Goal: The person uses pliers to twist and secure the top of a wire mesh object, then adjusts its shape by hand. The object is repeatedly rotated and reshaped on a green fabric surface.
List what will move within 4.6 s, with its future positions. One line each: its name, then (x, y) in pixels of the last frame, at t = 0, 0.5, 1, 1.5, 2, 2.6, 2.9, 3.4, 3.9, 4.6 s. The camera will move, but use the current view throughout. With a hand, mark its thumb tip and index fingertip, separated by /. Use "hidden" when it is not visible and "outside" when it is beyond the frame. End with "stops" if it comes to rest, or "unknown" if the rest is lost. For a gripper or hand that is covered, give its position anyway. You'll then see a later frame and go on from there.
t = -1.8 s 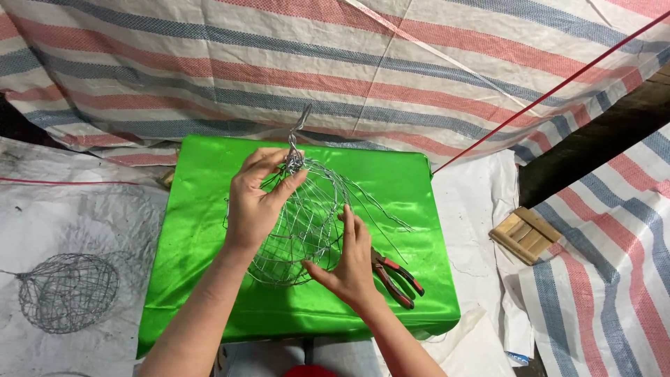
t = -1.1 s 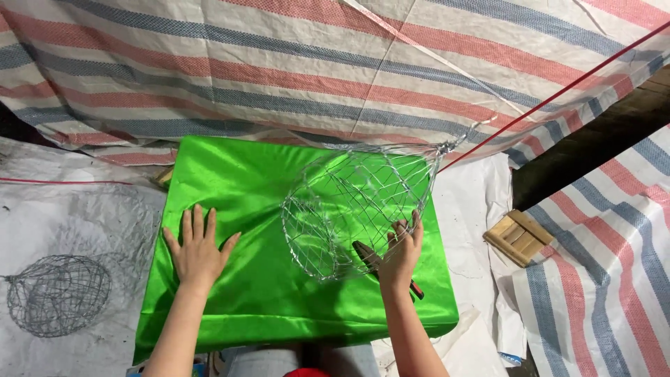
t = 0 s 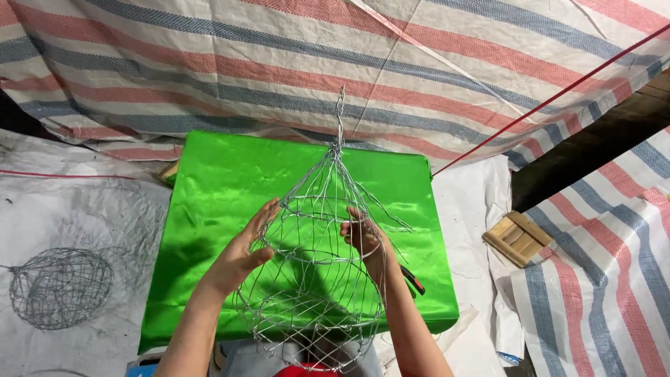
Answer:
teardrop-shaped silver wire mesh cage: (316, 267) (316, 240) (312, 218) (322, 211) (325, 215) (317, 230) (307, 234) (301, 241) (301, 242) (336, 244)
left hand: (272, 245)/(275, 201) (272, 206)/(277, 179) (278, 184)/(272, 166) (314, 205)/(309, 180) (313, 221)/(309, 194) (323, 206)/(311, 173) (322, 225)/(318, 190) (332, 263)/(330, 216) (333, 266)/(333, 221) (245, 229)/(252, 210)
right hand: (361, 228)/(350, 207) (369, 203)/(355, 188) (360, 192)/(356, 186) (355, 219)/(351, 185) (353, 233)/(352, 202) (348, 225)/(348, 193) (349, 226)/(342, 199) (337, 259)/(342, 218) (345, 263)/(342, 225) (405, 240)/(405, 208)

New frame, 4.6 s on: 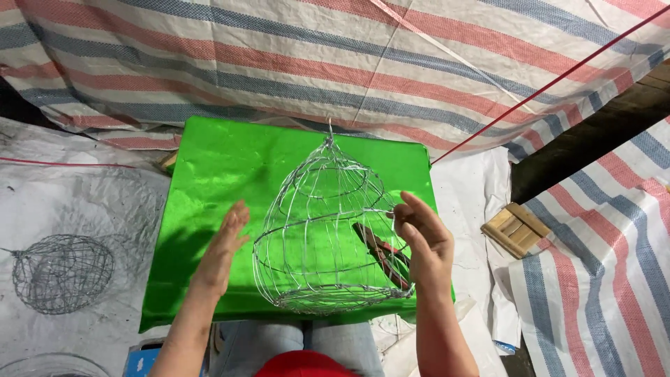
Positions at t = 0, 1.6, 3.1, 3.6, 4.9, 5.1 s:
teardrop-shaped silver wire mesh cage: (330, 232) (314, 245) (325, 220) (331, 221) (308, 225) (309, 225)
left hand: (239, 219)/(246, 200) (233, 216)/(253, 190) (232, 183)/(275, 186) (246, 183)/(279, 189) (240, 178)/(267, 180) (243, 179)/(262, 185)
right hand: (399, 228)/(399, 197) (407, 225)/(374, 208) (401, 189)/(363, 177) (400, 191)/(367, 176) (382, 188)/(349, 182) (382, 189)/(348, 183)

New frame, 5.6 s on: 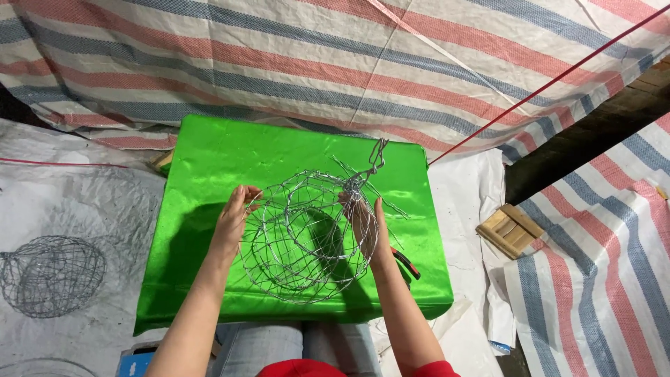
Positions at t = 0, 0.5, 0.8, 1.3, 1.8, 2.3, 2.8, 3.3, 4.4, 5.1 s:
teardrop-shaped silver wire mesh cage: (310, 235) (308, 238) (309, 230) (335, 208) (335, 206) (345, 214) (340, 214) (329, 214) (313, 214) (311, 217)
pliers with red and black handles: (402, 262) (402, 262) (402, 262) (402, 262) (402, 262) (402, 262) (402, 262) (402, 262) hidden (387, 254)
left hand: (241, 185)/(258, 191) (241, 190)/(255, 201) (231, 182)/(253, 190) (239, 205)/(259, 180) (292, 230)/(272, 179) (298, 237)/(292, 197) (287, 228)/(286, 192) (285, 227)/(271, 185) (249, 190)/(258, 170) (242, 213)/(246, 196)
right hand: (383, 193)/(350, 189) (381, 195)/(354, 192) (381, 194)/(350, 189) (383, 195)/(348, 197) (380, 200)/(347, 196) (385, 200)/(353, 192) (381, 201)/(350, 194) (378, 199)/(346, 193) (363, 209)/(364, 189) (367, 250)/(377, 230)

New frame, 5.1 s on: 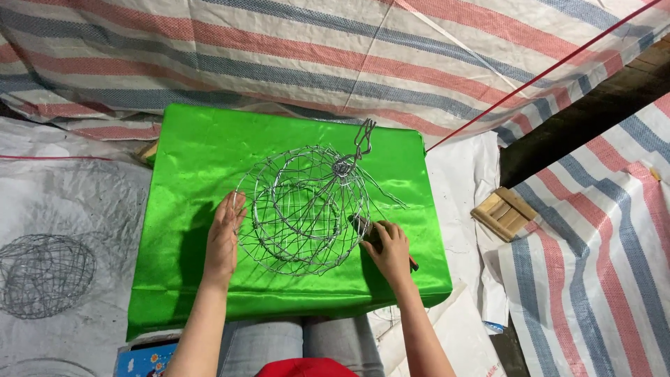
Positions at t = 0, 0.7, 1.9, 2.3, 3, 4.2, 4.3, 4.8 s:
teardrop-shaped silver wire mesh cage: (304, 209) (302, 212) (304, 211) (304, 214) (301, 214) (311, 204) (313, 202) (304, 195)
bunch of loose wire strands: (379, 187) (379, 187) (370, 187) (371, 187) hidden hidden hidden (397, 242)
right hand: (362, 240)/(373, 219) (371, 218)/(380, 207) (364, 192)/(369, 178) (371, 190)/(371, 184) (370, 180)/(371, 162) (368, 156)/(371, 138) (375, 152)/(379, 135) (345, 153)/(356, 139)

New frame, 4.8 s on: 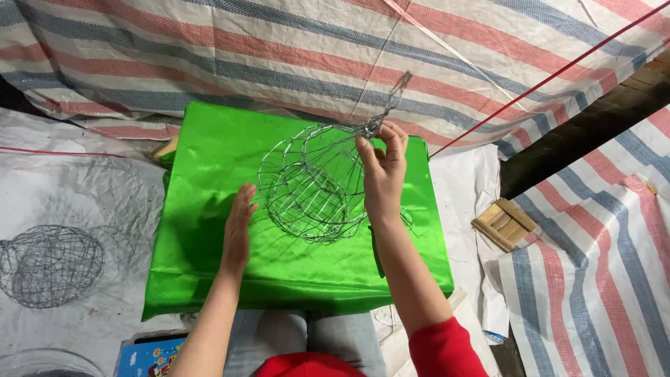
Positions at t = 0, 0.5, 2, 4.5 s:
left hand: (247, 206)/(249, 185) (255, 205)/(256, 183) (287, 149)/(281, 119) unknown
right hand: (358, 139)/(367, 127) (358, 155)/(359, 130) (381, 174)/(387, 150) (361, 141)/(359, 132)

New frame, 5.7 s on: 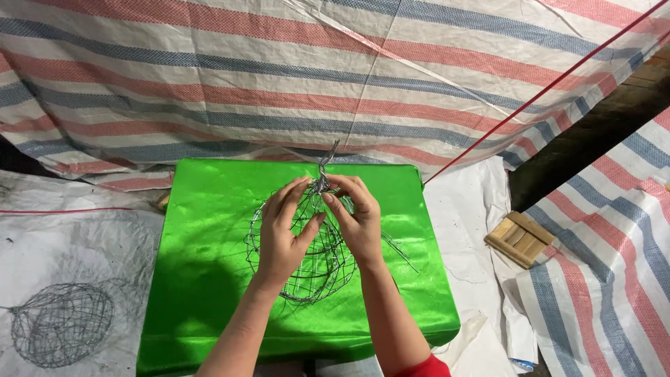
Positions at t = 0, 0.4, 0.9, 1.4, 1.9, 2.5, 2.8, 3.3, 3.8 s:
left hand: (325, 213)/(311, 181) (322, 210)/(311, 180) (323, 210)/(309, 178) (329, 214)/(314, 178) (327, 208)/(314, 173) (330, 205)/(322, 175) (327, 205)/(319, 175) (335, 211)/(327, 181) (315, 209)/(306, 175)
right hand: (320, 194)/(323, 175) (322, 194)/(323, 180) (316, 201)/(324, 172) (326, 209)/(328, 173) (331, 210)/(331, 174) (336, 211)/(335, 178) (334, 211)/(334, 176) (341, 216)/(340, 181) (323, 234)/(341, 187)

